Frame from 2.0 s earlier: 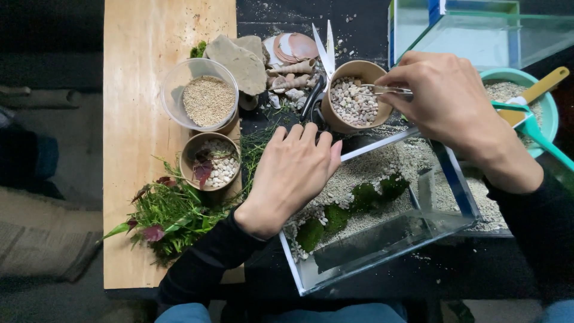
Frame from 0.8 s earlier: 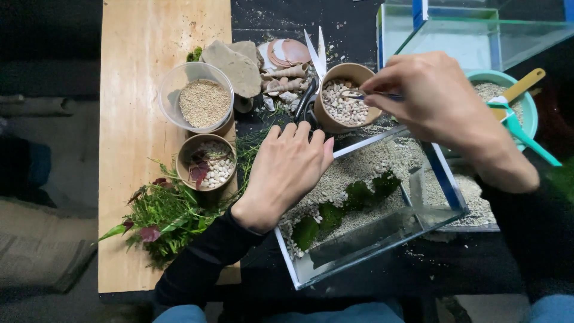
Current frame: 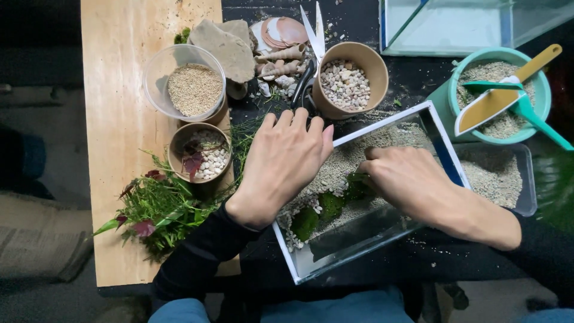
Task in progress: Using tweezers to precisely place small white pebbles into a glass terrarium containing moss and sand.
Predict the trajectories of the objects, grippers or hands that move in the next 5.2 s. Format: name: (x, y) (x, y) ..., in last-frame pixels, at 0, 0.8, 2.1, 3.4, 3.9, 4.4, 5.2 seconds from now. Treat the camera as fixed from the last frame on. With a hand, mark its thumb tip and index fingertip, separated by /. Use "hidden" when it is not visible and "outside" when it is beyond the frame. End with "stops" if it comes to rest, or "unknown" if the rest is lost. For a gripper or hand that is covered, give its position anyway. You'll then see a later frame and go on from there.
metal tweezers: (361, 173) (413, 110) (361, 68) (364, 55) (363, 54) (414, 126) (361, 168)
right hand: (385, 178)/(374, 173) (401, 125)/(394, 100) (356, 73)/(352, 67) (348, 72)/(342, 57) (347, 70)/(341, 58) (412, 140)/(399, 124) (382, 167)/(366, 161)

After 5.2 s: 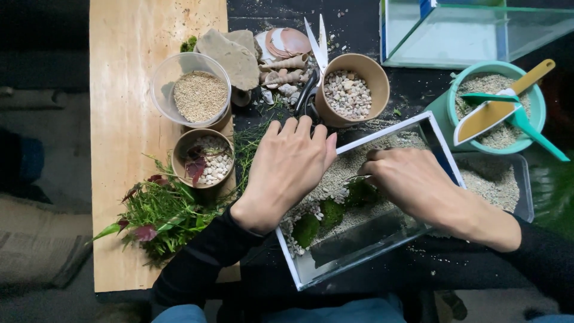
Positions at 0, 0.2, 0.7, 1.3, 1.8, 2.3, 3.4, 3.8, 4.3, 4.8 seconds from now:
metal tweezers: (362, 177) (363, 178) (403, 146) (368, 71) (363, 75) (365, 73) (389, 94) (379, 179) (367, 176) (373, 176)
right hand: (383, 176)/(367, 170) (367, 184)/(363, 173) (400, 162)/(385, 141) (363, 80)/(365, 65) (358, 83)/(359, 71) (359, 83)/(365, 67) (393, 111)/(390, 88) (383, 188)/(375, 176) (380, 176)/(381, 184) (380, 179)/(377, 181)

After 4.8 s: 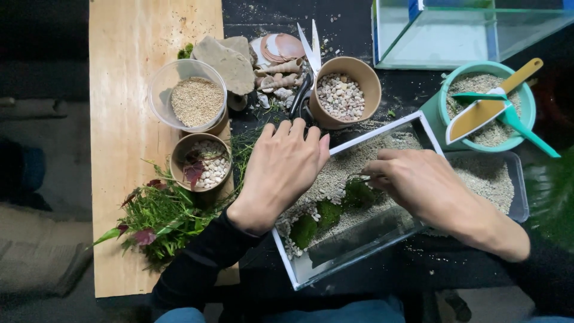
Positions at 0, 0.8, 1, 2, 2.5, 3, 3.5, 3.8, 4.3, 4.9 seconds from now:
metal tweezers: (368, 177) (359, 87) (360, 86) (411, 156) (363, 176) (362, 176) (400, 128) (371, 83) (356, 87) (395, 106)
right hand: (374, 180)/(372, 182) (351, 96)/(350, 84) (351, 94)/(353, 80) (402, 166)/(396, 149) (371, 172)/(376, 181) (363, 178)/(371, 180) (391, 144)/(389, 120) (359, 95)/(359, 80) (344, 97)/(344, 79) (377, 120)/(374, 100)

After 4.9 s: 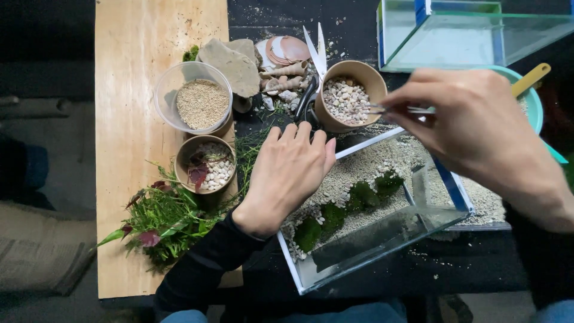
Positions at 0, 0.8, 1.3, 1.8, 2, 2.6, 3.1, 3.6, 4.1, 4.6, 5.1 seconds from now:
metal tweezers: (404, 110) (365, 177) (372, 176) (377, 85) (368, 83) (374, 86) (388, 176) (369, 177) (406, 160) (381, 87) (368, 86)
right hand: (384, 125)/(382, 104) (384, 176)/(374, 174) (385, 178)/(373, 173) (368, 95)/(370, 83) (356, 93)/(360, 79) (361, 93)/(360, 83) (396, 184)/(385, 169) (376, 184)/(386, 180) (407, 172)/(395, 151) (371, 96)/(372, 84) (355, 94)/(356, 79)

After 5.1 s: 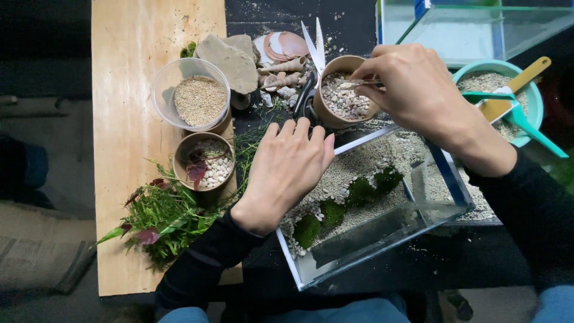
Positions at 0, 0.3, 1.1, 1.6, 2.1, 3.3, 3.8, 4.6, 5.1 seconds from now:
metal tweezers: (368, 83) (362, 87) (370, 90) (399, 162) (386, 168) (409, 145) (366, 80) (360, 75) (375, 73)
left hand: (333, 140)/(312, 152) (333, 141)/(311, 152) (332, 139)/(311, 149) (336, 150)/(308, 154) (337, 164)/(309, 166) (336, 163)/(310, 166) (337, 161)/(311, 167) (342, 162)/(313, 165) (342, 162)/(313, 165)
right hand: (355, 91)/(356, 75) (352, 95)/(352, 84) (365, 97)/(365, 85) (398, 173)/(393, 155) (386, 178)/(388, 169) (400, 158)/(391, 136) (351, 89)/(351, 81) (348, 85)/(347, 73) (358, 82)/(356, 72)

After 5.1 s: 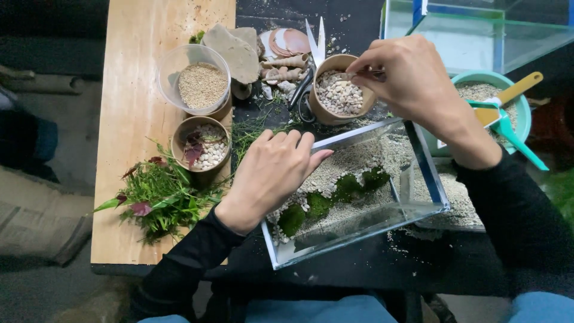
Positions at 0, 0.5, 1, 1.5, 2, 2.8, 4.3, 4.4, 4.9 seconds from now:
metal tweezers: (368, 74) (380, 171) (361, 168) (382, 147) (363, 79) (351, 80) (362, 170) (363, 171) (392, 149)
right hand: (351, 81)/(350, 72) (394, 176)/(377, 164) (386, 167)/(383, 168) (385, 157)/(372, 138) (356, 78)/(357, 83) (342, 81)/(344, 77) (386, 170)/(383, 174) (378, 175)/(381, 174) (390, 161)/(384, 142)

